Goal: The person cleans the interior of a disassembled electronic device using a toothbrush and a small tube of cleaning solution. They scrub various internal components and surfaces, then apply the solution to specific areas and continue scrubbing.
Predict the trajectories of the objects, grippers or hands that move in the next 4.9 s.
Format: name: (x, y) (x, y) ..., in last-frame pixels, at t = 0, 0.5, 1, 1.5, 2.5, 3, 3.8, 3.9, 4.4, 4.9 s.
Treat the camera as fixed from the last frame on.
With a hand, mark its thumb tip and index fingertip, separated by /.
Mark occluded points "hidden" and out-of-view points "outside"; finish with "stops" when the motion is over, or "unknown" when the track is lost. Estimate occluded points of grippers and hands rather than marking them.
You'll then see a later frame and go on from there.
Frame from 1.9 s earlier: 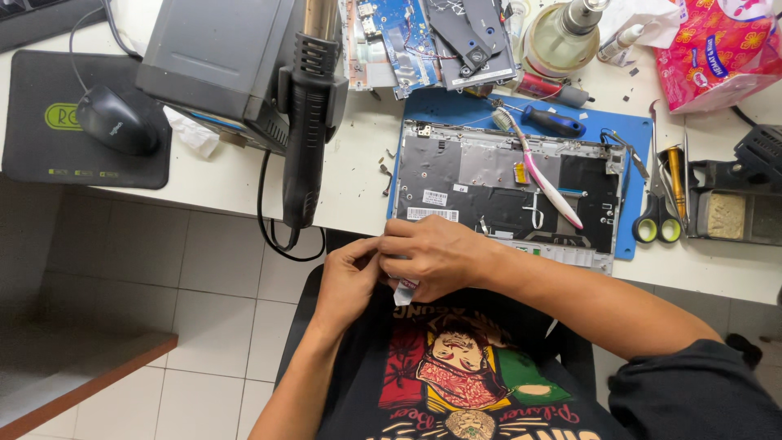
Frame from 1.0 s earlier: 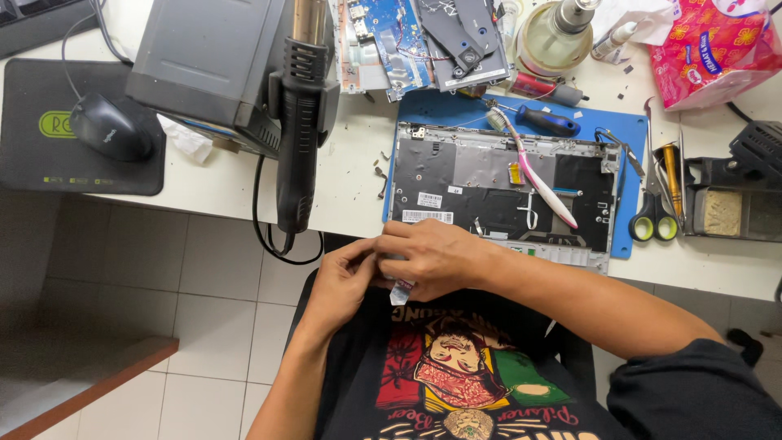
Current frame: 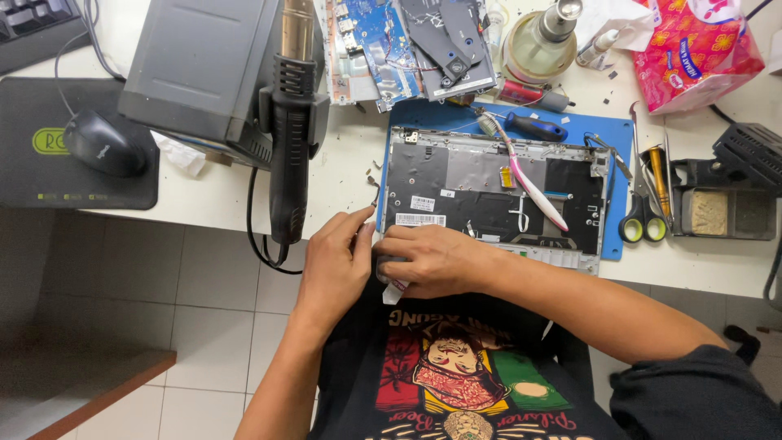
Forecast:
pink and white toothbrush: (520, 176) (520, 176) (520, 176) (520, 176) (520, 176) (520, 176) (520, 176) (520, 176) (514, 164) (549, 139)
small white squeeze tube: (393, 287) (427, 163) (422, 174) (420, 170) hidden hidden hidden hidden (586, 127) (586, 127)
left hand: (369, 223)/(374, 209) (396, 175)/(410, 140) (394, 178)/(409, 148) (400, 174)/(409, 146) (486, 178)/(483, 161) (527, 186)/(522, 172) (482, 170)/(475, 158) (479, 168)/(472, 154) (449, 185)/(450, 171) (444, 178)/(445, 166)
right hand: (389, 282)/(394, 272) (438, 160)/(421, 143) (438, 166)/(421, 154) (433, 160)/(416, 149) (582, 122)/(571, 115) (596, 110)/(577, 113) (538, 139)/(539, 127) (548, 134)/(550, 123) (517, 175)/(525, 168) (550, 161)/(548, 154)

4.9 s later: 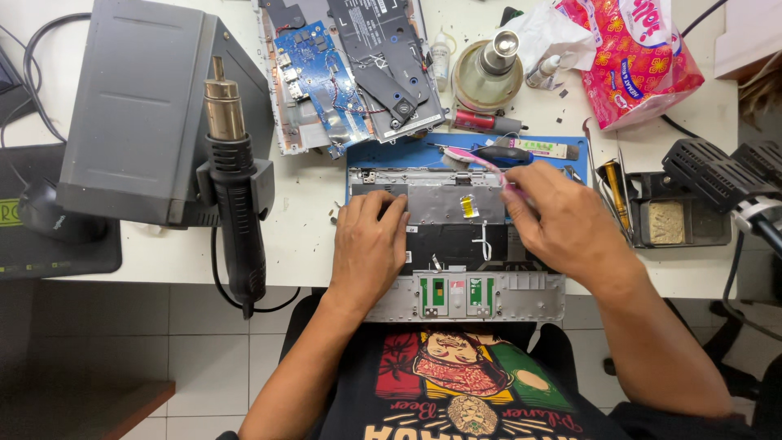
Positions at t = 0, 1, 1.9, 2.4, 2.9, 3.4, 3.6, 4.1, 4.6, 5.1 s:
pink and white toothbrush: (499, 175) (430, 187) (457, 174) (462, 175) (440, 199) (494, 191) (506, 191) (390, 195) (392, 235) (390, 248)
left hand: (404, 215)/(405, 201) (411, 230)/(405, 215) (413, 236)/(402, 219) (411, 233)/(401, 217) (413, 231)/(402, 217) (409, 229)/(400, 220) (408, 231)/(401, 219) (394, 249)/(385, 236) (323, 232)/(339, 208) (322, 231)/(338, 202)
right hand: (504, 193)/(502, 185) (452, 193)/(441, 193) (483, 180)/(471, 174) (494, 184)/(482, 182) (459, 203)/(454, 204) (504, 206)/(504, 204) (516, 204)/(515, 197) (406, 196)/(407, 197) (408, 228)/(411, 233) (413, 231)/(412, 245)

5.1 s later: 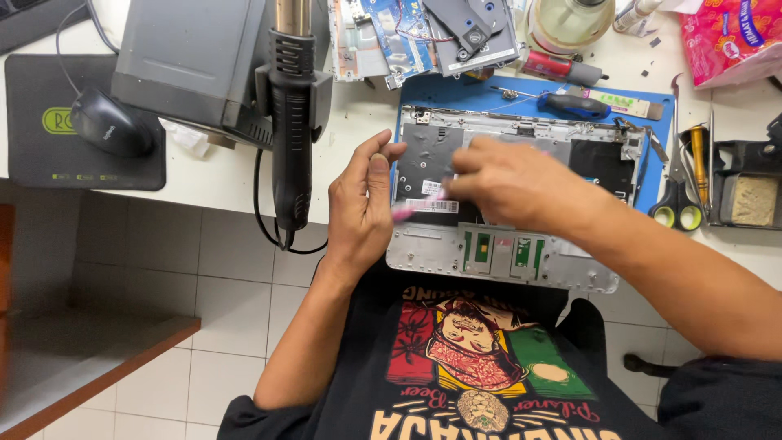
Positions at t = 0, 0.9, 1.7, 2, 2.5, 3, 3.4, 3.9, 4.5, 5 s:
pink and white toothbrush: (442, 192) (447, 191) (481, 238) (503, 207) (519, 205) (535, 225) (536, 262) (566, 229) (588, 276) (620, 278)
left hand: (379, 160)/(395, 134) (402, 156)/(406, 131) (432, 167)/(461, 144) (437, 167)/(457, 142) (456, 167)/(444, 123) (477, 168)/(482, 130) (481, 172)/(490, 141) (484, 178)/(489, 147) (553, 215)/(607, 194) (554, 221)/(612, 199)
right hand: (465, 182)/(461, 197) (472, 174)/(458, 185) (503, 226)/(486, 239) (528, 194)/(508, 207) (550, 195)/(527, 208) (550, 223)/(546, 226) (554, 256)/(549, 267) (590, 234)/(571, 230) (602, 292)/(582, 276) (645, 294)/(624, 282)

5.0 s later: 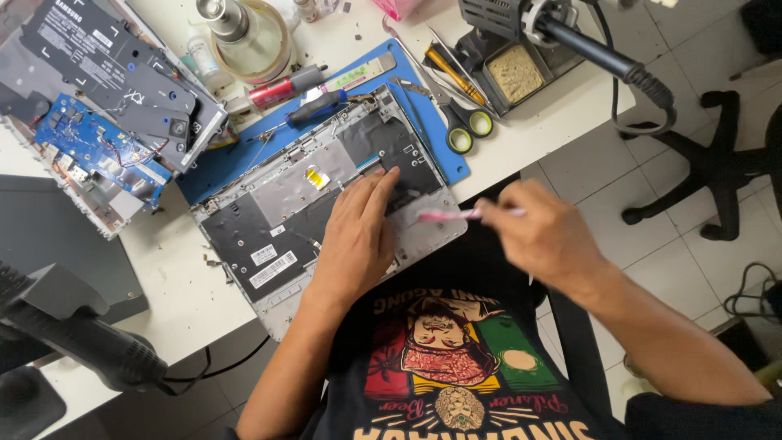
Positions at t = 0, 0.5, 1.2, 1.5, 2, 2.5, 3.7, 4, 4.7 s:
pink and white toothbrush: (477, 214) (469, 219) (482, 193) (460, 226) (496, 203) (480, 203) (453, 137) (448, 142) (443, 133)
left hand: (375, 215)/(396, 170) (358, 206)/(373, 159) (343, 206)/(338, 159) (362, 216)/(368, 172) (434, 244)/(417, 182) (432, 235)/(417, 187) (419, 174)/(402, 134) (433, 184)/(403, 124) (445, 173)/(406, 105)
right hand: (503, 214)/(483, 215) (490, 219)/(475, 219) (494, 206)/(493, 191) (472, 241)/(460, 229) (531, 191)/(500, 200) (506, 196)/(488, 204) (463, 151)/(456, 135) (455, 153)/(448, 141) (448, 143)/(444, 132)

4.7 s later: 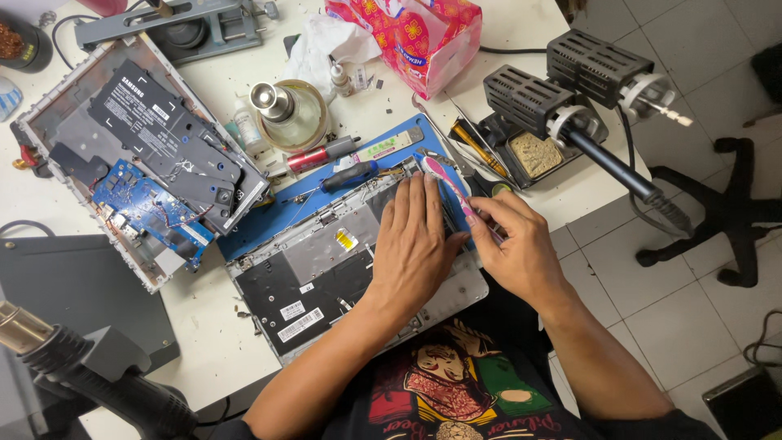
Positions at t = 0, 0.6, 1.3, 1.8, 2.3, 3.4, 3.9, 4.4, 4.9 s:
pink and white toothbrush: (466, 204) (466, 199) (457, 211) (447, 188) (444, 183) (455, 219) (465, 234) (501, 218) (502, 230)
left hand: (465, 237)/(431, 177) (407, 212)/(408, 165) (398, 225)/(413, 181) (402, 232)/(414, 187) (403, 227)/(413, 186) (430, 333)/(426, 268) (427, 329)/(436, 279) (431, 328)/(435, 294) (434, 322)/(439, 298)
right hand: (470, 214)/(466, 203) (470, 216)/(468, 205) (475, 237)/(462, 215) (465, 214)/(455, 188) (459, 204)/(450, 185) (455, 233)/(463, 217) (467, 248)/(477, 242) (495, 228)/(493, 237) (478, 254)/(488, 244)

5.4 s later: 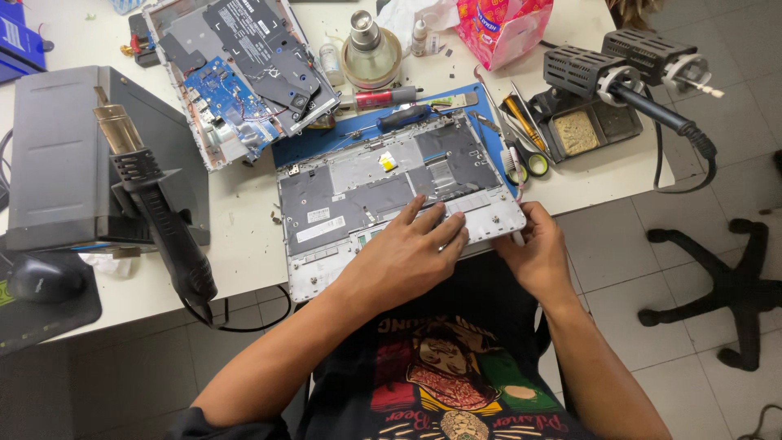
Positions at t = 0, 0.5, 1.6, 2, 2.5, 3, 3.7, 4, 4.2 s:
pink and white toothbrush: (519, 193) (515, 205) (521, 199) (523, 197) (522, 201) (520, 200) (515, 205) (511, 171) (505, 163)
left hand: (450, 254)/(464, 234) (447, 221)/(460, 202) (448, 233)/(444, 228) (451, 250)/(451, 238) (448, 262)/(447, 255) (442, 258)/(442, 255) (438, 256)/(441, 250) (355, 224)/(348, 210) (305, 228)/(288, 218)
right hand: (487, 232)/(500, 217) (486, 230)/(507, 221) (490, 227)/(500, 222) (496, 225)/(498, 222) (493, 222)/(498, 218) (499, 223)/(501, 217) (514, 240)/(506, 218) (490, 202)/(501, 195) (484, 196)/(496, 182)

